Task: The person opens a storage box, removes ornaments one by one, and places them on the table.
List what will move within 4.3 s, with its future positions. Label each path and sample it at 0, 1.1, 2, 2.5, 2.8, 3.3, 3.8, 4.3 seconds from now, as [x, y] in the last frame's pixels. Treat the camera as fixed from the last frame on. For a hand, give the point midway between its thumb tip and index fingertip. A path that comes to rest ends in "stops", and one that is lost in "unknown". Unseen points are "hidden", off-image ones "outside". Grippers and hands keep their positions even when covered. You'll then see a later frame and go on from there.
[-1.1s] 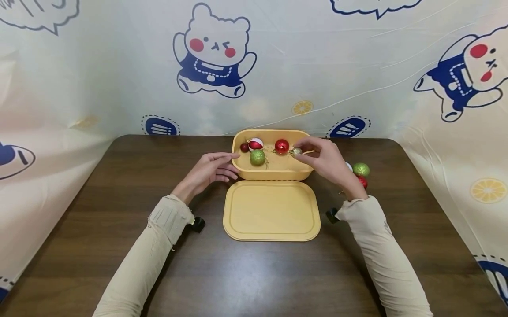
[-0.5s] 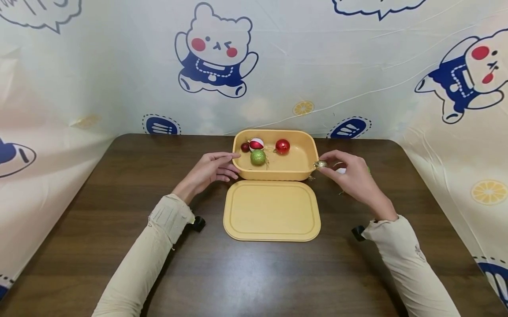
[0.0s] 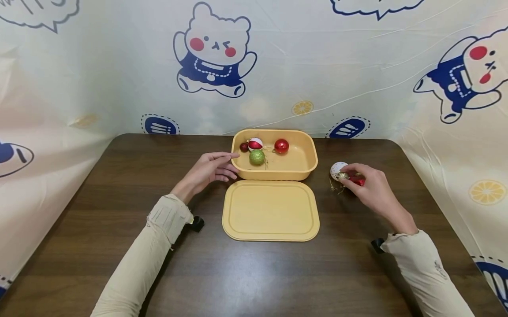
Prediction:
right hand: [335, 177] [339, 184] [333, 175] [312, 165] [297, 160] [280, 155] [260, 151] [250, 155]

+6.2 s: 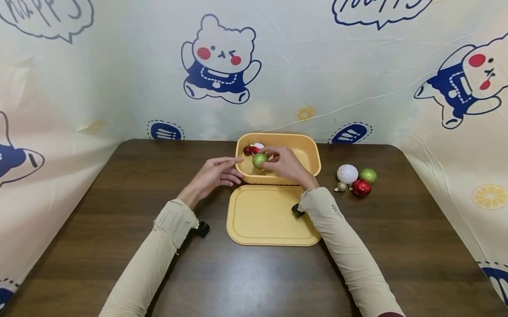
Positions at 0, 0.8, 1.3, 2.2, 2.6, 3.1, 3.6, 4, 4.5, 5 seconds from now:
green glitter ball ornament: [260, 160] [268, 157] [279, 156] [305, 166] [321, 173] [337, 181] [351, 182] [353, 186] [348, 191] [346, 194]
right hand: [251, 159] [259, 153] [270, 153] [298, 164] [314, 170] [329, 179] [345, 181] [348, 185] [343, 192] [340, 194]

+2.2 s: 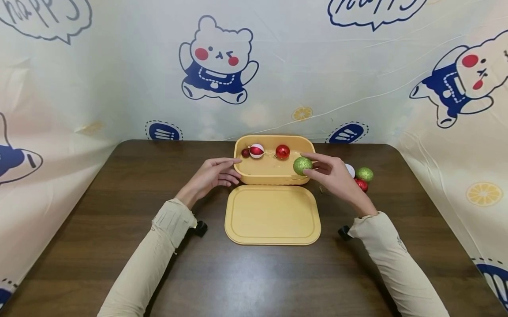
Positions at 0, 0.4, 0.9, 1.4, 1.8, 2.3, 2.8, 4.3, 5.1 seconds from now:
green glitter ball ornament: [302, 166] [318, 173] [334, 180] [348, 181] [350, 185] [344, 190] [343, 193] hidden [344, 191]
right hand: [296, 163] [311, 169] [326, 179] [341, 180] [344, 184] [340, 191] [337, 193] [287, 152] [272, 151]

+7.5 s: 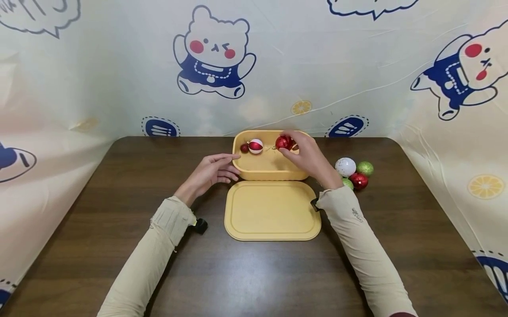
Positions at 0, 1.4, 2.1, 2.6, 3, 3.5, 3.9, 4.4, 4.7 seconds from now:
shiny red ball ornament: [283, 144] [310, 157] [348, 168] [377, 172] [373, 185] [366, 191] [361, 199] stops
right hand: [273, 143] [302, 158] [340, 168] [369, 171] [365, 186] [360, 191] [362, 187] [345, 167] [323, 162]

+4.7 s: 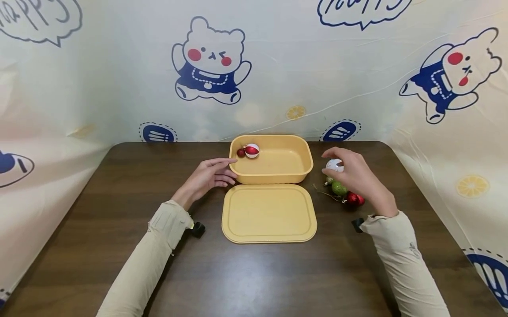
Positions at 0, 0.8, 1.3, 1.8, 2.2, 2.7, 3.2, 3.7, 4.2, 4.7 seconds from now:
red and white ball ornament: [252, 151] [252, 151] [252, 151] [250, 150] [250, 156] [250, 152] [257, 151] [258, 150] [270, 152] [282, 157]
right hand: [317, 164] [276, 157] [254, 150] [240, 152] [240, 159] [238, 155] [245, 151] [246, 149] [259, 153] [270, 158]

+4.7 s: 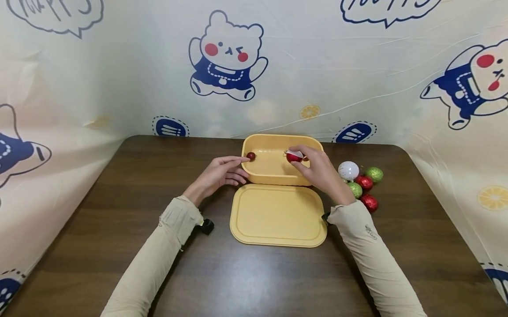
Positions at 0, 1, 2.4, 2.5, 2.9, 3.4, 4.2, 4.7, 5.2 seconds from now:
red and white ball ornament: [294, 157] [318, 162] [386, 186] [388, 188] [383, 193] [375, 194] [380, 189] [385, 188] [385, 188]
right hand: [283, 157] [308, 164] [378, 187] [379, 188] [375, 192] [374, 192] [371, 185] [334, 168] [296, 156]

